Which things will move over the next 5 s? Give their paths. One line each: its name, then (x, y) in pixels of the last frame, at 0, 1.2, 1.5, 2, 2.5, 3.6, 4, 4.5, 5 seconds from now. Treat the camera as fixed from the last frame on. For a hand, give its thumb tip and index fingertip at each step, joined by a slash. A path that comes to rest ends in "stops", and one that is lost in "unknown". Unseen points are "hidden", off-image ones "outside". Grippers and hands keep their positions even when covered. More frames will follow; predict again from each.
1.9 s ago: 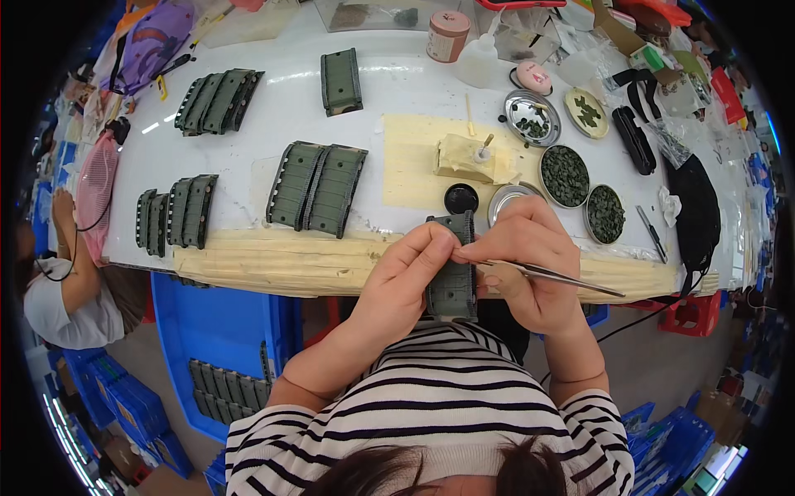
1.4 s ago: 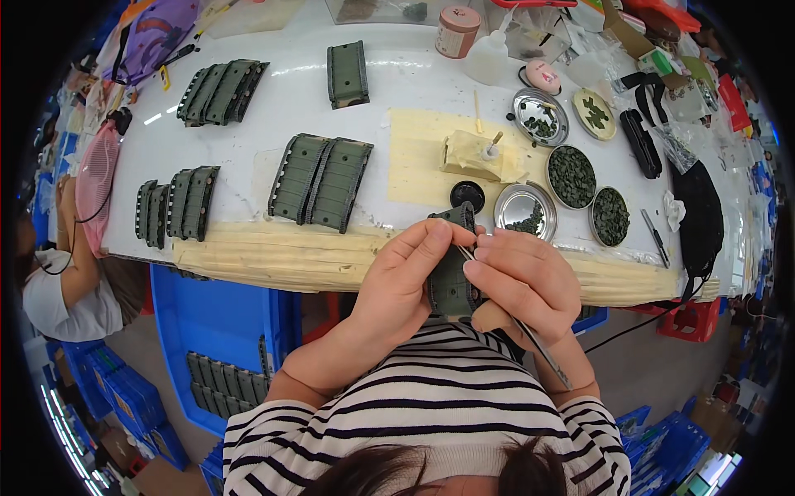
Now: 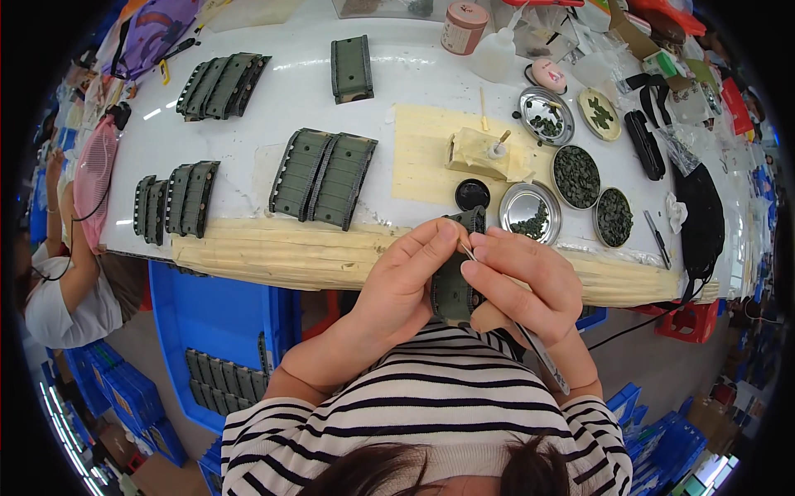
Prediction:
green camouflage plastic model panel: (456, 268) (388, 219) (382, 214) (401, 219) (406, 219) (410, 218) (407, 218) (412, 219) (421, 222)
metal tweezers: (517, 321) (540, 218) (574, 241) (547, 275) (550, 273) (551, 267) (544, 275) (545, 282) (544, 310)
left hand: (445, 227)/(465, 242) (370, 213)/(391, 170) (375, 208)/(383, 168) (403, 217)/(384, 171) (407, 217)/(392, 172) (414, 214)/(403, 172) (417, 215)/(404, 183) (417, 218)/(404, 175) (421, 217)/(423, 181)
right hand: (466, 307)/(470, 264) (498, 202)/(497, 196) (528, 219)/(518, 209) (501, 267)/(484, 247) (499, 262)/(484, 244) (499, 256)/(488, 237) (487, 262)/(480, 242) (498, 261)/(482, 249) (480, 318)/(487, 267)

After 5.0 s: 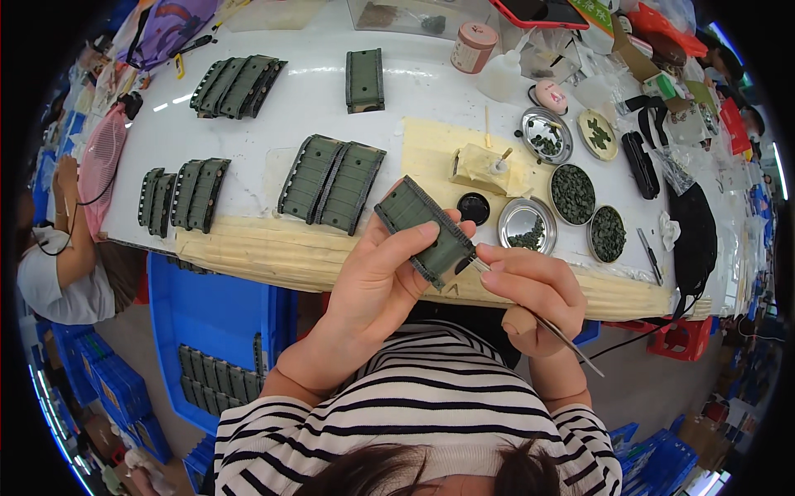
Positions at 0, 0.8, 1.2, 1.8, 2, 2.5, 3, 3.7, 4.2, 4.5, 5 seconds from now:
green camouflage plastic model panel: (425, 231) (431, 235) (430, 237) (431, 234) (433, 234) (431, 233) (415, 216) (437, 243) (448, 253) (455, 257) (468, 264)
metal tweezers: (539, 316) (534, 324) (528, 324) (531, 328) (532, 326) (532, 323) (604, 268) (571, 249) (576, 246) (570, 248) (577, 281)
left hand: (426, 226)/(428, 192) (427, 228)/(436, 193) (428, 228)/(440, 208) (429, 227)/(437, 189) (427, 225)/(443, 197) (427, 227)/(438, 192) (408, 208)/(407, 167) (438, 228)/(427, 178) (437, 227)/(453, 238) unknown
right hand: (478, 322)/(486, 274) (486, 321)/(485, 282) (484, 331)/(482, 283) (476, 329)/(484, 287) (487, 337)/(485, 287) (490, 330)/(485, 282) (594, 252)/(565, 240) (543, 237)/(538, 235) (545, 233)/(539, 233) (541, 237)/(536, 235) (520, 271)/(515, 256)

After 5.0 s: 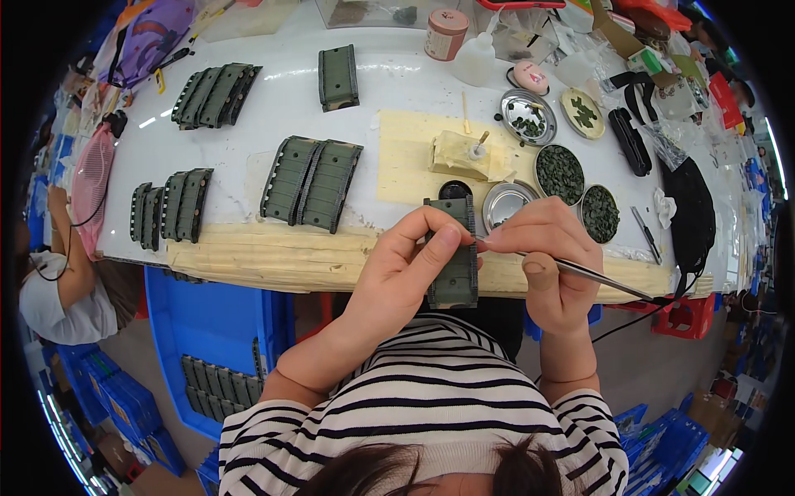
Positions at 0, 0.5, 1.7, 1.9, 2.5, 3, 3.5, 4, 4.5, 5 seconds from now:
green camouflage plastic model panel: (451, 254) (452, 259) (382, 233) (374, 224) (388, 222) (393, 221) (391, 221) (396, 222) stops
metal tweezers: (565, 265) (552, 256) (527, 214) (525, 213) (542, 283) (527, 279) (525, 277) (524, 279) stops
left hand: (452, 227)/(462, 240) (436, 224)/(454, 242) (380, 232)/(379, 174) (366, 221)/(359, 174) (379, 217)/(384, 180) (384, 213)/(379, 182) (384, 214)/(379, 182) (386, 212)/(392, 183) stops
right hand: (504, 258)/(498, 243) (491, 257)/(483, 238) (491, 200)/(484, 197) (483, 202)/(481, 197) (488, 277)/(470, 264) (476, 272)/(458, 259) (474, 268)/(457, 259) (482, 268)/(460, 256) (497, 272)/(463, 255) (486, 271)/(460, 258)

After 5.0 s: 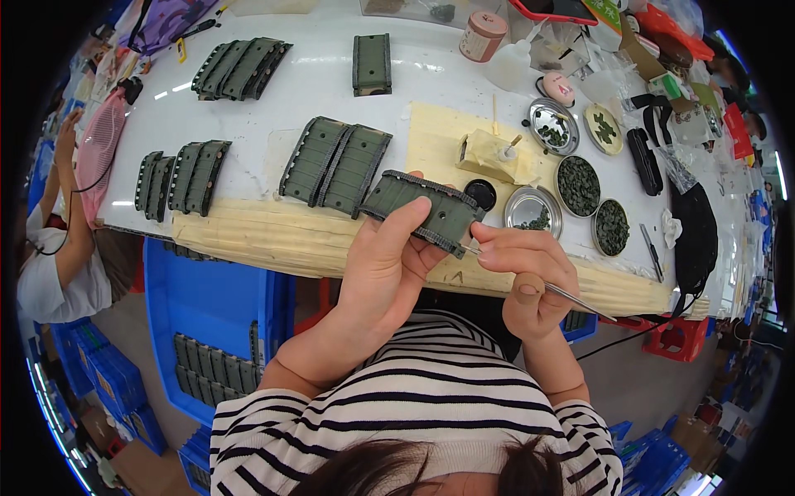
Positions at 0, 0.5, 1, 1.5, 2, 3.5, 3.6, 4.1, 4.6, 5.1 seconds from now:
green camouflage plastic model panel: (424, 212) (430, 213) (437, 213) (434, 214) (434, 213) (435, 176) (436, 174) (448, 184) (441, 206) (440, 207)
metal tweezers: (542, 283) (543, 302) (538, 318) (533, 322) (529, 322) (594, 304) (591, 304) (584, 301) (571, 299) (569, 298)
left hand: (418, 200)/(423, 175) (423, 202)/(427, 171) (426, 205)/(437, 169) (426, 206)/(435, 172) (425, 205)/(435, 170) (360, 151)/(445, 160) (363, 150)/(444, 159) (378, 152)/(451, 160) (402, 175)/(428, 137) (414, 187)/(423, 135)
right hand: (511, 269)/(485, 255) (495, 291)/(486, 266) (479, 311)/(484, 272) (475, 322)/(478, 278) (475, 320)/(474, 278) (614, 334)/(558, 261) (606, 330)/(555, 258) (573, 318)/(541, 247) (532, 283)/(523, 248) (528, 281)/(522, 247)

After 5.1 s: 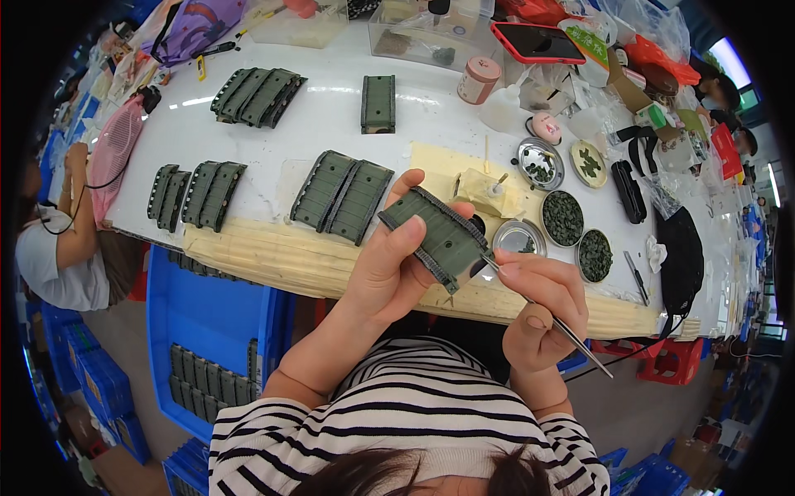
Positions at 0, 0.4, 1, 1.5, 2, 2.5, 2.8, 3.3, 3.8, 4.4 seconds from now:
green camouflage plastic model panel: (435, 237) (432, 237) (435, 240) (435, 241) (441, 237) (432, 216) (434, 210) (441, 230) (437, 230) (424, 231)
metal tweezers: (547, 314) (543, 315) (532, 329) (547, 320) (541, 324) (567, 307) (545, 320) (514, 333) (507, 331) (552, 299)
left hand: (413, 218)/(422, 173) (408, 216)/(423, 177) (413, 217)/(427, 181) (415, 233)/(416, 173) (418, 220)/(427, 177) (371, 184)/(439, 192) (373, 182)/(443, 195) (377, 192)/(437, 206) (366, 197)/(429, 206) (373, 214)/(400, 174)
right hand: (510, 300)/(504, 270) (499, 303)/(495, 274) (485, 317)/(491, 282) (496, 318)/(500, 279) (487, 325)/(498, 279) (544, 323)/(525, 260) (489, 334)/(503, 268) (471, 300)/(474, 266) (472, 293)/(469, 266) (517, 297)/(505, 260)

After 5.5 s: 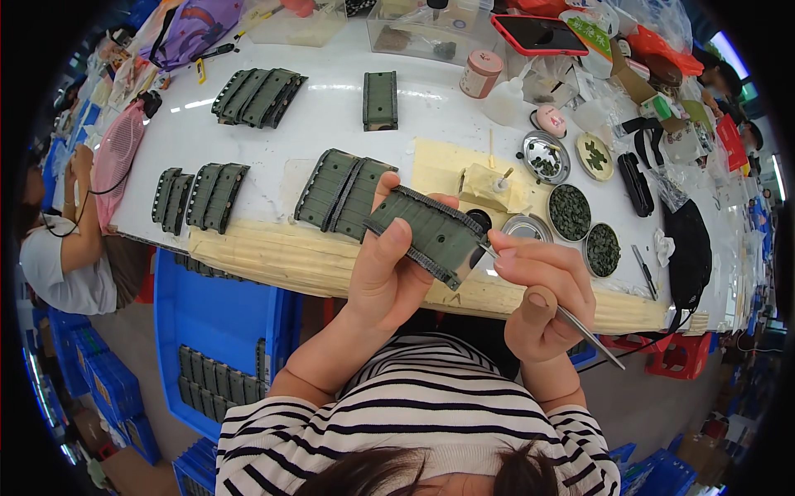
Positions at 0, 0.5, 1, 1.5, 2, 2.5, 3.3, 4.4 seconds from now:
green camouflage plastic model panel: (426, 234) (426, 233) (427, 230) (425, 234) (428, 233) (427, 213) (433, 204) (454, 266)
metal tweezers: (553, 304) (548, 310) (545, 313) (542, 319) (543, 320) (599, 296) (543, 267) (533, 213)
left hand: (393, 222)/(399, 175) (392, 219)/(406, 172) (399, 221)/(402, 168) (396, 232)/(400, 167) (398, 218)/(413, 171) (346, 183)/(427, 175) (375, 177)/(438, 189) (416, 245)/(479, 240)
right hand: (509, 281)/(502, 262) (496, 298)/(497, 270) (486, 307)/(496, 266) (483, 315)/(495, 273) (480, 316)/(491, 276) (595, 314)/(557, 241) (488, 254)/(514, 239) (509, 181)/(519, 167)

